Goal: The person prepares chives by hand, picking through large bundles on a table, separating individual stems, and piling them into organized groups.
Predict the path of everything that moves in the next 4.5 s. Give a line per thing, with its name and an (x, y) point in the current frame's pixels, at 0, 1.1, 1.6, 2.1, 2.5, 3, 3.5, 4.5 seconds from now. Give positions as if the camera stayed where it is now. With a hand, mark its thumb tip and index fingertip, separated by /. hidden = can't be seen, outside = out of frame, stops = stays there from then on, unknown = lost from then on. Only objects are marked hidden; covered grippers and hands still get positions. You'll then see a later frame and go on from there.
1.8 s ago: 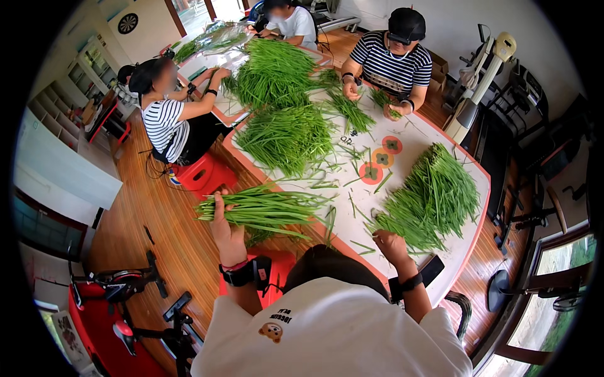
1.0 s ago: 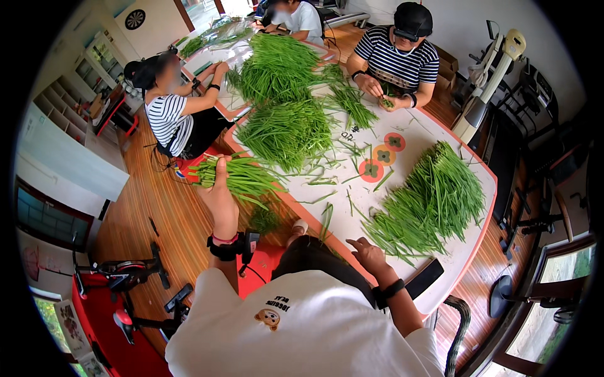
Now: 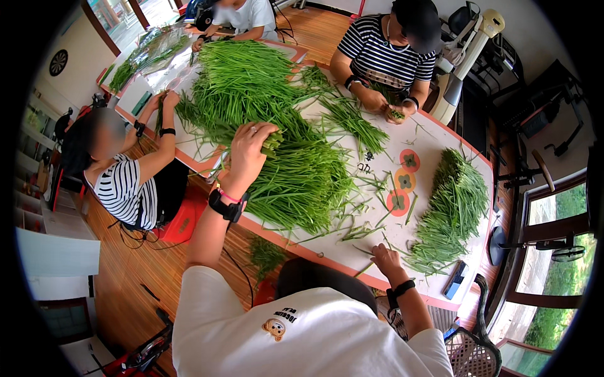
large bunch of green chives: (257, 141) (299, 149) hidden hidden hidden hidden hidden hidden
left hand: (268, 137)/(273, 128) (318, 164)/(321, 154) (322, 160)/(322, 142) (256, 228)/(257, 227) (281, 213)/(280, 211) (263, 211)/(263, 215) (256, 222)/(254, 225) (407, 255)/(408, 255)
right hand: (372, 259)/(376, 253) (364, 272)/(369, 267) (366, 276)/(370, 269) (366, 277)/(370, 269) (369, 278)/(373, 270) (366, 282)/(372, 276) (420, 259)/(421, 255) (409, 272)/(410, 268)

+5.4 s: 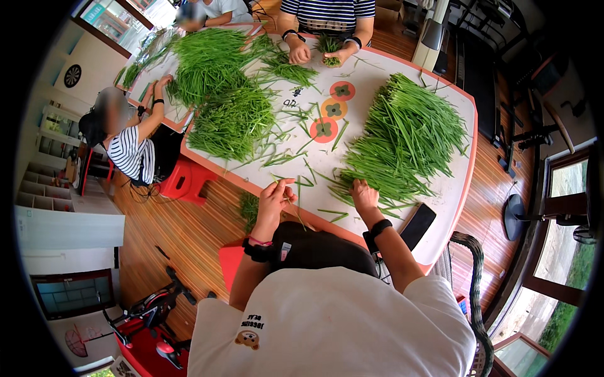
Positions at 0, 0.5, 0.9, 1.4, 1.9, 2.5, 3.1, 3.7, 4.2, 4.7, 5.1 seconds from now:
small bunch of green chives: (291, 201) (306, 199) (289, 198) (283, 203) (286, 201) (300, 194) (271, 209) (291, 186) (266, 172) (258, 185) (288, 205)
left hand: (282, 181)/(294, 182) (314, 187)/(321, 184) (286, 177)/(296, 181) (281, 181)/(291, 181) (288, 185)/(298, 186) (290, 174)/(299, 179) (266, 173)/(272, 177) (308, 165)/(312, 167) (267, 147)/(274, 155) (247, 160)/(255, 166) (293, 176)/(295, 173)
right hand: (352, 189)/(356, 186) (317, 201)/(321, 197) (357, 182)/(362, 175) (354, 183)/(356, 180) (350, 176)/(353, 175) (316, 201)/(321, 191) (359, 180)/(362, 178) (315, 185)/(318, 182) (340, 195)/(345, 193) (365, 183)/(367, 180) (352, 182)/(356, 179)

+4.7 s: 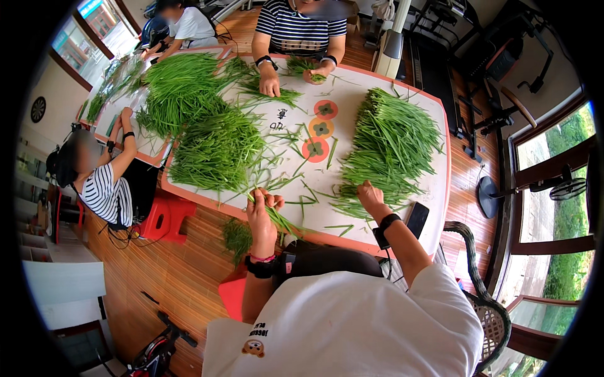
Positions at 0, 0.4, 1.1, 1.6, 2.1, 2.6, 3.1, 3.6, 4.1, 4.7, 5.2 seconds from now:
small bunch of green chives: (273, 214) (305, 228) (307, 224) (318, 224) (311, 221) (321, 216) (321, 212) (332, 212) (282, 214) (301, 231) (305, 221)
left hand: (257, 189)/(266, 195) (306, 199)/(306, 195) (292, 199)/(301, 206) (321, 196)/(324, 200) (299, 196)/(309, 203) (332, 195)/(331, 194) (325, 190)/(326, 193) (342, 190)/(343, 191) (273, 186)/(282, 190) (304, 201)/(304, 205) (305, 192)/(313, 195)
right hand: (359, 194)/(360, 192) (352, 195)/(354, 192) (358, 197)/(357, 192) (348, 200)/(351, 196) (356, 197)/(356, 194) (352, 195)/(353, 192) (347, 202)/(350, 200) (343, 203)/(343, 202) (335, 220)/(339, 216) (341, 213)/(343, 211) (355, 207)/(356, 206)

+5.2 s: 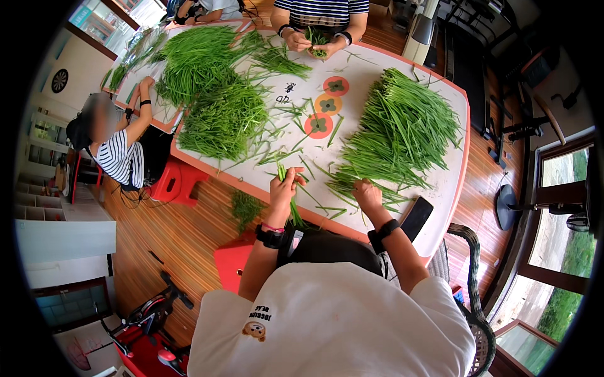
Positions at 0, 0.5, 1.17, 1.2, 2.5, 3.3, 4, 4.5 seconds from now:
small bunch of green chives: (290, 197) (291, 199) (309, 188) (309, 187) (309, 185) (301, 189) (315, 185) (299, 194)
left hand: (293, 167)/(303, 171) (291, 171)/(301, 173) (328, 176)/(327, 175) (327, 175)/(327, 175) (322, 171)/(325, 172) (303, 165)/(309, 172) (332, 171)/(332, 171) (294, 164)/(301, 172)
right hand: (352, 191)/(355, 189) (354, 188)/(355, 187) (336, 185)/(340, 181) (336, 185)/(339, 181) (331, 179)/(332, 181) (351, 186)/(354, 182) (337, 177)/(341, 172) (355, 186)/(357, 180)

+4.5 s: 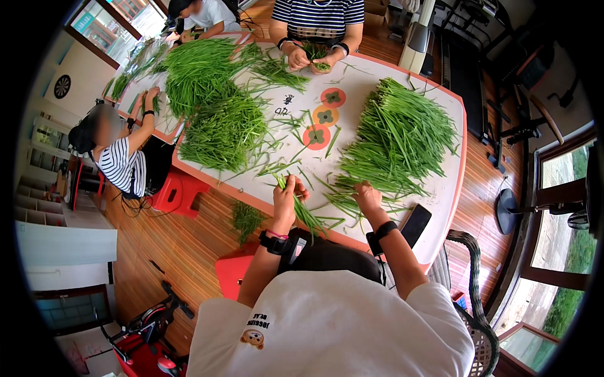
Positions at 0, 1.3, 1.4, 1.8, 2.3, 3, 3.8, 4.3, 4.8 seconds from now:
small bunch of green chives: (297, 204) (310, 193) (312, 194) (293, 198) (283, 208) (305, 202) (315, 194) (292, 193) (293, 200)
left hand: (293, 174)/(299, 182) (327, 182)/(328, 180) (329, 183)/(329, 181) (296, 174)/(299, 179) (283, 182)/(291, 185) (313, 178)/(320, 184) (327, 189)/(327, 192) (301, 179)/(308, 187) (297, 177)/(305, 182)
right hand: (354, 196)/(355, 190) (334, 191)/(337, 187) (334, 191)/(337, 187) (344, 194)/(347, 190) (337, 198)/(339, 196) (327, 201)/(330, 198) (326, 183)/(328, 182) (356, 200)/(358, 197) (354, 195)/(357, 191)

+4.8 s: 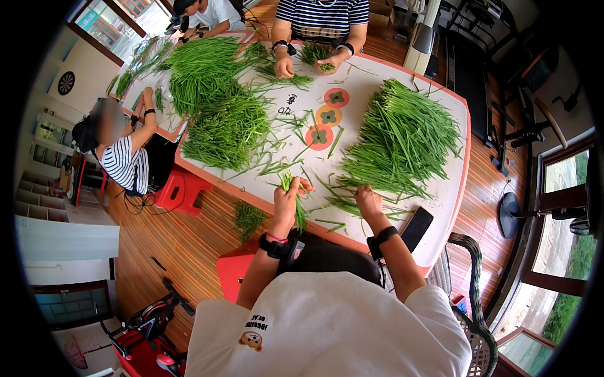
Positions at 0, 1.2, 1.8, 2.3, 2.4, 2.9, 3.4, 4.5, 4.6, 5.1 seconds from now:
small bunch of green chives: (294, 201) (312, 205) (303, 197) (309, 198) (309, 197) (304, 198) stops
left hand: (299, 177)/(307, 183) (323, 180)/(326, 187) (305, 175)/(312, 180) (320, 178)/(321, 179) (317, 176)/(320, 178) (307, 176)/(313, 181) (316, 180)/(321, 182) (308, 177)/(314, 183) (308, 177)/(314, 183) (316, 183)/(317, 181)
right hand: (356, 196)/(359, 193) (336, 197)/(340, 195) (362, 185)/(365, 181) (339, 186)/(342, 183) (335, 190)/(337, 187) (362, 185)/(363, 183) (354, 182)/(355, 181) (358, 188)/(361, 184) (358, 188)/(361, 185) (355, 183)/(358, 181)

